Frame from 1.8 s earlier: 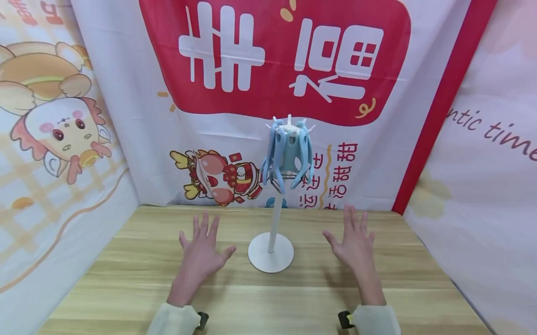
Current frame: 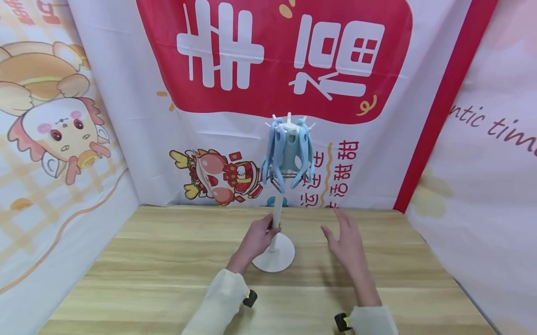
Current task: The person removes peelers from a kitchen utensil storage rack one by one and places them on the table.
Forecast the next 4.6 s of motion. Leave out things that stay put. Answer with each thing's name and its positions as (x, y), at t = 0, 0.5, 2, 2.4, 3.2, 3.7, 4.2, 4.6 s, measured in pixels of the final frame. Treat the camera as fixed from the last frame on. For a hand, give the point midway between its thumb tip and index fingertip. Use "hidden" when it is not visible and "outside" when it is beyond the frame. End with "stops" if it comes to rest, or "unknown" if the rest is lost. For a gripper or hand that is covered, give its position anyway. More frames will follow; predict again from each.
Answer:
light blue Y-shaped peeler: (303, 155) (303, 155) (303, 156) (304, 156) (315, 149) (321, 151) (324, 160) (329, 168)
right hand: (324, 216) (327, 203) (300, 155) (299, 155) (312, 142) (318, 144) (321, 153) (326, 162)

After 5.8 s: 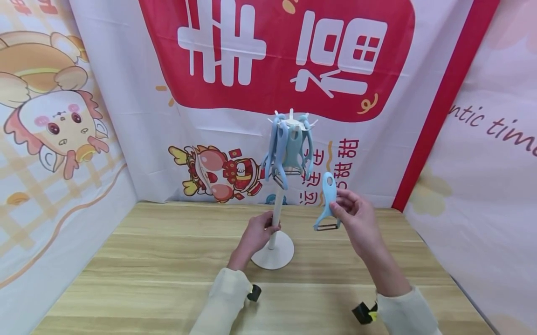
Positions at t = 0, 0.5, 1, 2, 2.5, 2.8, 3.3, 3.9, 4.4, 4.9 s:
light blue Y-shaped peeler: (329, 202) (327, 214) (324, 226) (319, 252) (315, 265) (315, 269) (315, 272) (313, 275) stops
right hand: (326, 196) (324, 209) (322, 221) (316, 245) (313, 258) (312, 262) (312, 264) (310, 266) (310, 265) (310, 255)

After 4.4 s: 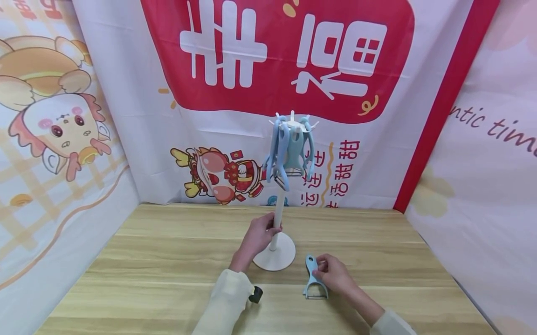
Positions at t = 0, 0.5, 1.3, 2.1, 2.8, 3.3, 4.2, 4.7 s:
right hand: (311, 266) (311, 256) (310, 235) (311, 215) (315, 190) (315, 178) (309, 157) (307, 147)

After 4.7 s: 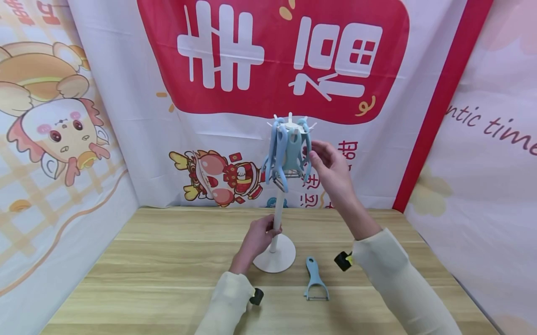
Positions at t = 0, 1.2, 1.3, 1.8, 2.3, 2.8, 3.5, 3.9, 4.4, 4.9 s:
light blue Y-shaped peeler: (309, 153) (313, 150) (313, 150) (315, 150) (319, 149) (321, 150) (322, 157) (326, 163) (328, 170) (331, 179)
right hand: (305, 148) (308, 143) (309, 143) (311, 142) (314, 141) (315, 141) (317, 149) (320, 155) (321, 163) (325, 174)

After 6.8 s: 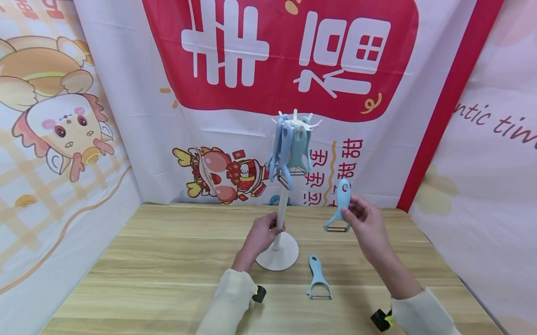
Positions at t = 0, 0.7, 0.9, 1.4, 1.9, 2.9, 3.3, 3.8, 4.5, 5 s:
light blue Y-shaped peeler: (341, 207) (344, 219) (345, 223) (347, 234) (347, 241) (345, 257) (344, 264) (342, 271) (341, 277) (341, 280)
right hand: (337, 202) (340, 213) (341, 217) (342, 227) (343, 234) (341, 251) (340, 257) (339, 264) (337, 267) (337, 268)

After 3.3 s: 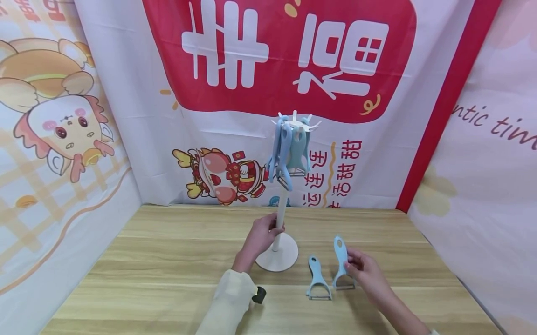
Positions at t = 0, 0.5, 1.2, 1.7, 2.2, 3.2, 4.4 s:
light blue Y-shaped peeler: (343, 264) (342, 271) (341, 278) stops
right hand: (339, 257) (338, 264) (337, 268) (337, 269) (337, 268) (338, 249) (323, 210)

